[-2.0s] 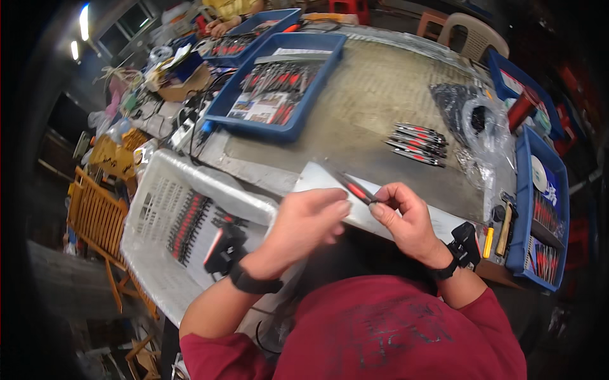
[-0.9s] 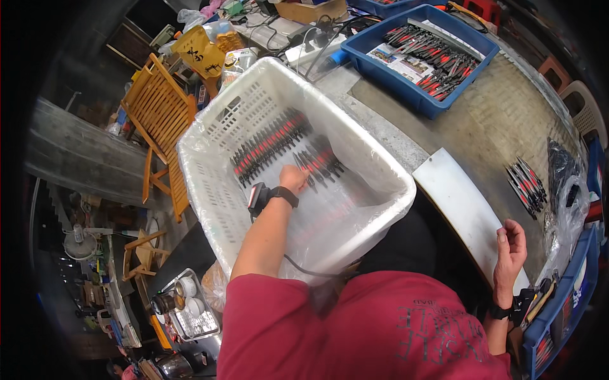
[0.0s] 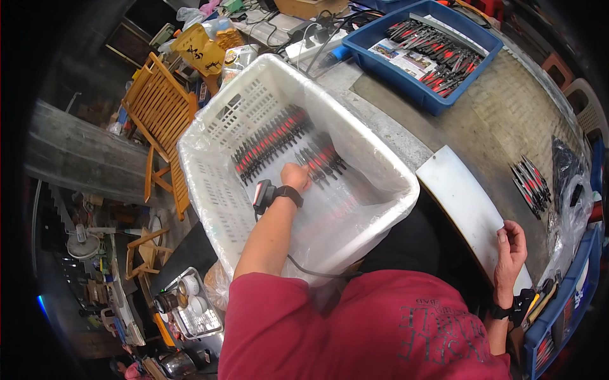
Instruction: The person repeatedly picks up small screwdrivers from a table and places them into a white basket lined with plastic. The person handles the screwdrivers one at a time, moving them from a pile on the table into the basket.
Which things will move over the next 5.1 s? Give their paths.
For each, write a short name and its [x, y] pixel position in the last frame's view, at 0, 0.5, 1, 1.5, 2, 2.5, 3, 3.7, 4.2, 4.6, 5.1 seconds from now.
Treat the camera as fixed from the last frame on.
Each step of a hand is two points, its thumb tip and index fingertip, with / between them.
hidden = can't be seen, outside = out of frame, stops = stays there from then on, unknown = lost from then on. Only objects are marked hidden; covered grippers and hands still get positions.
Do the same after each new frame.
black and red pen-shaped screwdriver: hidden hidden hidden hidden [502, 173] [425, 145] [293, 166] [304, 177] [304, 175] [324, 179] [324, 179]
left hand: [307, 166]/[307, 177] [297, 156]/[293, 167] [281, 98]/[279, 109] [321, 99]/[319, 112] [424, 166]/[422, 160] [425, 144]/[425, 156] [294, 155]/[293, 162] [306, 173]/[303, 175] [301, 172]/[301, 173] [290, 117]/[291, 123] [346, 98]/[346, 110]
right hand: [502, 233]/[506, 223] [513, 233]/[516, 224] [542, 210]/[545, 205] [530, 201]/[535, 197] [520, 211]/[525, 208] [476, 221]/[489, 201] [506, 225]/[510, 214] [502, 232]/[504, 222] [510, 234]/[511, 224] [548, 220]/[550, 214] [540, 195]/[543, 191]

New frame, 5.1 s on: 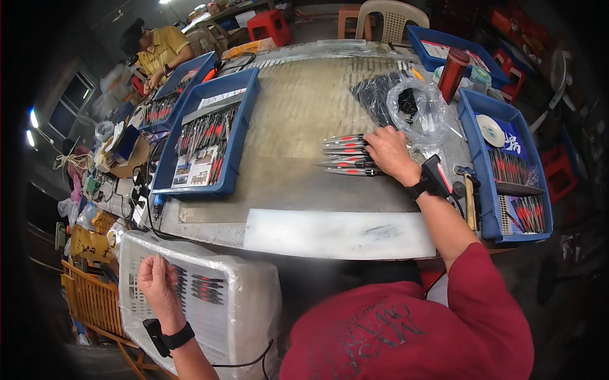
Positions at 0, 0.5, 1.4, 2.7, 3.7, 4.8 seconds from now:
black and red pen-shaped screwdriver: hidden [350, 147] [162, 240] [215, 301] [214, 299] [207, 301]
left hand: [154, 256]/[161, 261] [160, 258]/[166, 262] [158, 240]/[168, 243] [211, 298]/[212, 302] [209, 302]/[210, 302] [154, 264]/[158, 268]
right hand: [369, 147]/[369, 141] [367, 149]/[371, 146] [299, 230]/[292, 210] unknown

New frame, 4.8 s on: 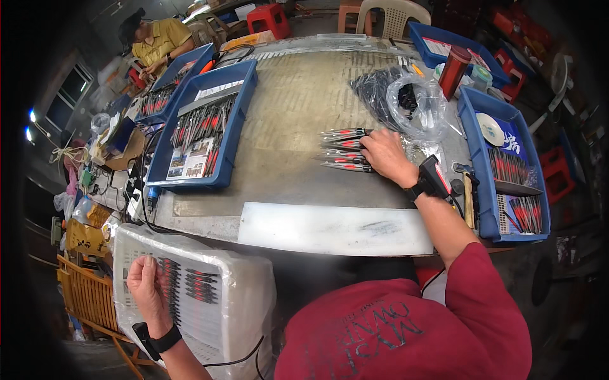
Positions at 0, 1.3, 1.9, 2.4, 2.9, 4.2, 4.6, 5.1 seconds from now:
black and red pen-shaped screwdriver: [346, 144] [240, 239] [223, 244] [176, 260] [151, 293] [199, 304] stops
left hand: [147, 258]/[151, 263] [249, 245]/[256, 231] [227, 250]/[238, 237] [194, 255]/[202, 247] [166, 272]/[170, 281] [206, 296]/[208, 300] [205, 297]/[207, 301] [168, 283]/[173, 288]
right hand: [366, 150]/[367, 147] [264, 246]/[262, 249] [256, 251]/[251, 250] [295, 225]/[286, 222] [333, 202]/[326, 202] [350, 204]/[344, 202] [352, 204]/[347, 203] [369, 174]/[366, 171]

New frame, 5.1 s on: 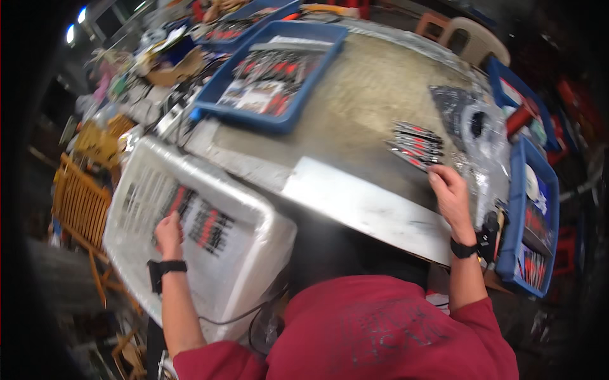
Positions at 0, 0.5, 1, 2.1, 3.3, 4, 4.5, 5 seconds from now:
black and red pen-shaped screwdriver: hidden hidden [408, 151] [355, 149] [203, 247] stops
left hand: [175, 214]/[179, 221] [151, 181]/[158, 190] [163, 183]/[169, 189] [264, 192]/[270, 186] [204, 246]/[203, 253] [204, 242]/[205, 249] [202, 244]/[204, 247] [200, 244]/[202, 252]
right hand: [433, 176]/[430, 172] [430, 160]/[431, 156] [420, 162]/[425, 159] [382, 172]/[376, 164] [403, 181]/[399, 169] [399, 185]/[394, 176] [400, 186]/[396, 177] [416, 184]/[411, 174]

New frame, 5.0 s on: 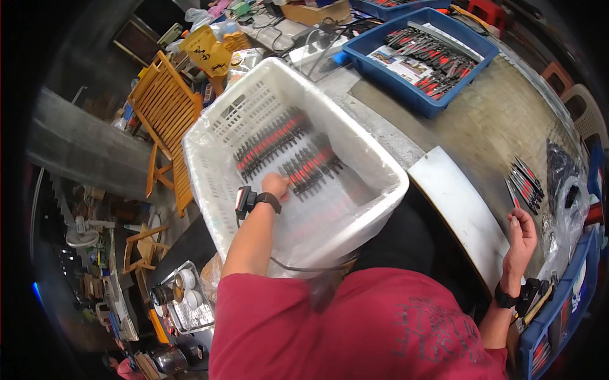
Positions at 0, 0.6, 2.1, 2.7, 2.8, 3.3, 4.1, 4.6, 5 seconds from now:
black and red pen-shaped screwdriver: [289, 184] [307, 188] hidden hidden hidden hidden hidden hidden hidden
black and red pen-shaped screwdriver: [513, 196] [513, 196] [265, 110] [283, 188] stops
left hand: [285, 180]/[283, 188] [291, 130]/[290, 142] [276, 111]/[277, 120] [285, 185]/[284, 191] [284, 185]/[283, 191] [283, 183]/[283, 188] [283, 182]/[283, 187] [274, 182]/[269, 191] [265, 139]/[264, 148]
right hand: [515, 220]/[514, 210] [529, 218]/[529, 217] [493, 213]/[497, 198] [495, 220]/[496, 210] unknown

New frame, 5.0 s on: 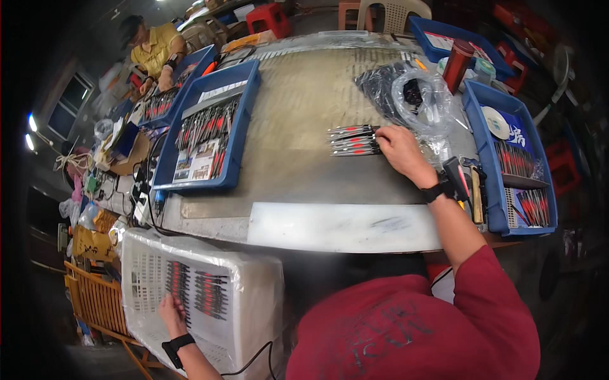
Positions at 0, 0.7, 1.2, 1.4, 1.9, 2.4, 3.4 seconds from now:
black and red pen-shaped screwdriver: hidden [350, 129] [278, 176] [242, 232] [194, 258] [158, 284] [196, 304]
left hand: [168, 293]/[173, 299] [149, 277]/[157, 281] [209, 259]/[215, 254] [241, 258]/[245, 245] [195, 262]/[206, 263] [161, 283]/[164, 283] [194, 296]/[197, 303]
right hand: [382, 137]/[380, 134] [369, 135]/[369, 130] [308, 188]/[305, 188] [272, 242]/[269, 241] [271, 241]/[264, 239] [305, 216]/[301, 219] [322, 211]/[318, 214]

